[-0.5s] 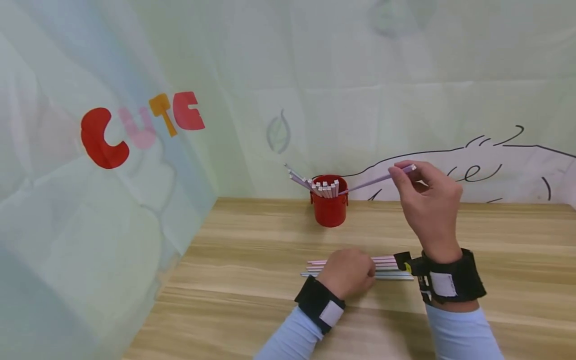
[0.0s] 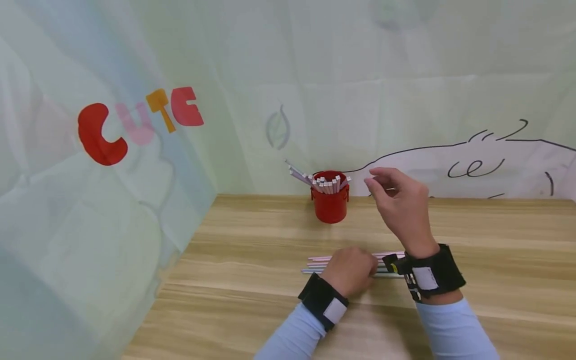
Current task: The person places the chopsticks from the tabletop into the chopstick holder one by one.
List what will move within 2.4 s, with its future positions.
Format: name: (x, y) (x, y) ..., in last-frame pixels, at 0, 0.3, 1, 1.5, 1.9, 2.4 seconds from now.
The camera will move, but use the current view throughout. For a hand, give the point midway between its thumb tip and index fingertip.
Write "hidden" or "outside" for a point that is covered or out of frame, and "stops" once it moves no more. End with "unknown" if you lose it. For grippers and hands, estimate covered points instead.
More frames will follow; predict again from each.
pale green chopstick: (358, 274) (358, 275) (359, 270) (372, 248) (372, 231) (372, 222)
left hand: (358, 275) (357, 271) (359, 266) (362, 247) (359, 234) (358, 226)
right hand: (357, 177) (364, 182) (373, 187) (378, 191) (374, 198) (369, 205)

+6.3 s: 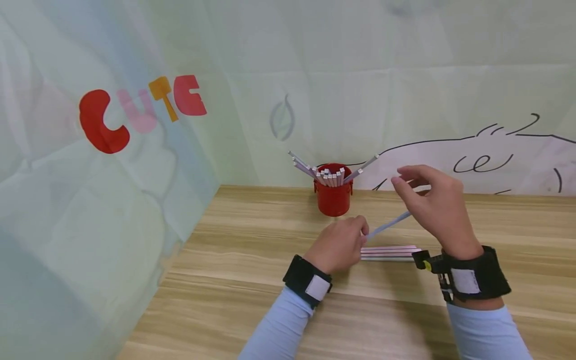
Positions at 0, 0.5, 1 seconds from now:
light blue chopstick: (371, 235) (373, 213) (379, 198)
left hand: (354, 237) (353, 221) (350, 215)
right hand: (383, 176) (378, 187) (385, 178)

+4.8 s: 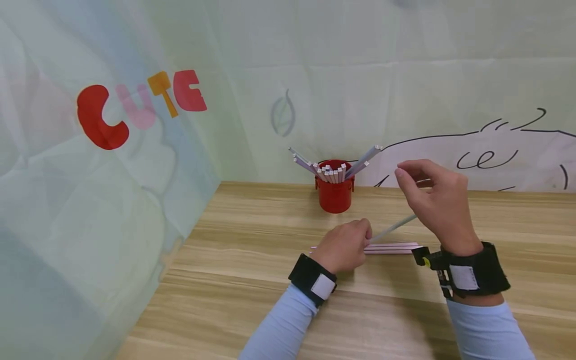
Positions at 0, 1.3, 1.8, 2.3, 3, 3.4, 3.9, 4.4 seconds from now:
pale green chopstick: (373, 239) (376, 208) (390, 194) (386, 172) (367, 173) (357, 165) hidden hidden
left hand: (356, 241) (355, 217) (356, 222) (353, 240) (344, 252) stops
right hand: (387, 170) (378, 181) (396, 163) (395, 158) (371, 162) (360, 173) (379, 168) (387, 167)

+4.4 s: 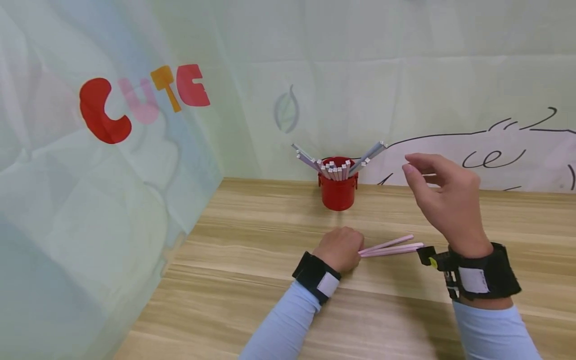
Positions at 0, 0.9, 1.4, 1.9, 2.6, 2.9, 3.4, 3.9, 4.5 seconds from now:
pink chopstick: (364, 251) (374, 234) (381, 205) (376, 198) (391, 172) (393, 164) (377, 167) (362, 173) (361, 175)
left hand: (344, 253) (353, 238) (358, 216) (357, 211) (359, 232) (356, 245) (352, 248) (349, 253) (348, 256)
right hand: (393, 165) (394, 168) (397, 168) (382, 175) (400, 160) (404, 155) (384, 162) (371, 167) (382, 168)

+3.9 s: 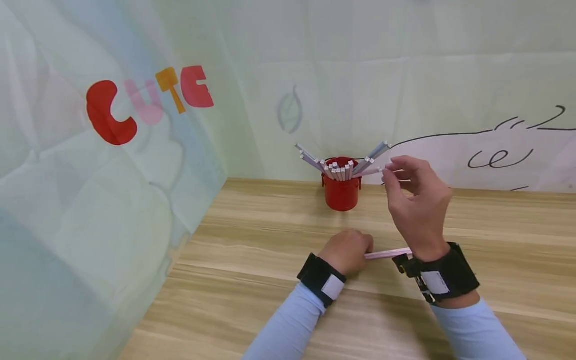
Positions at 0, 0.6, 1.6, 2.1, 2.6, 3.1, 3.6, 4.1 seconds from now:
pale pink chopstick: (372, 254) (373, 254) (381, 239) (390, 218) (388, 207) (389, 203) (396, 180) (401, 169)
left hand: (353, 254) (352, 257) (359, 244) (365, 230) (365, 220) (365, 222) (368, 235) (369, 249)
right hand: (374, 167) (386, 168) (409, 166) (411, 166) (402, 168) (397, 168) (411, 159) (419, 155)

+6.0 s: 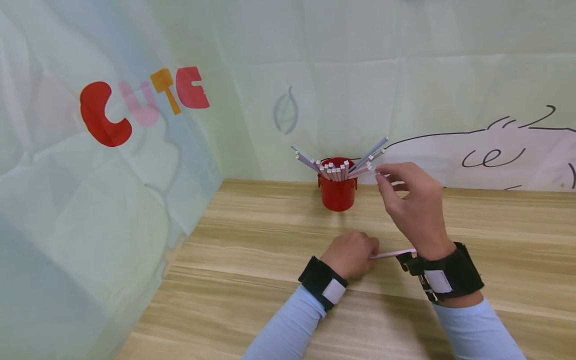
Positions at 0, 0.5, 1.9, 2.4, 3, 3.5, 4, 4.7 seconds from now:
pink chopstick: (368, 257) (369, 258) (380, 217) (377, 203) (385, 192) (400, 166) (393, 166) (386, 158)
left hand: (361, 256) (357, 255) (362, 223) (359, 211) (357, 206) (335, 191) (321, 185) (317, 185)
right hand: (365, 173) (357, 179) (393, 168) (389, 172) (395, 164) (423, 146) (412, 149) (403, 141)

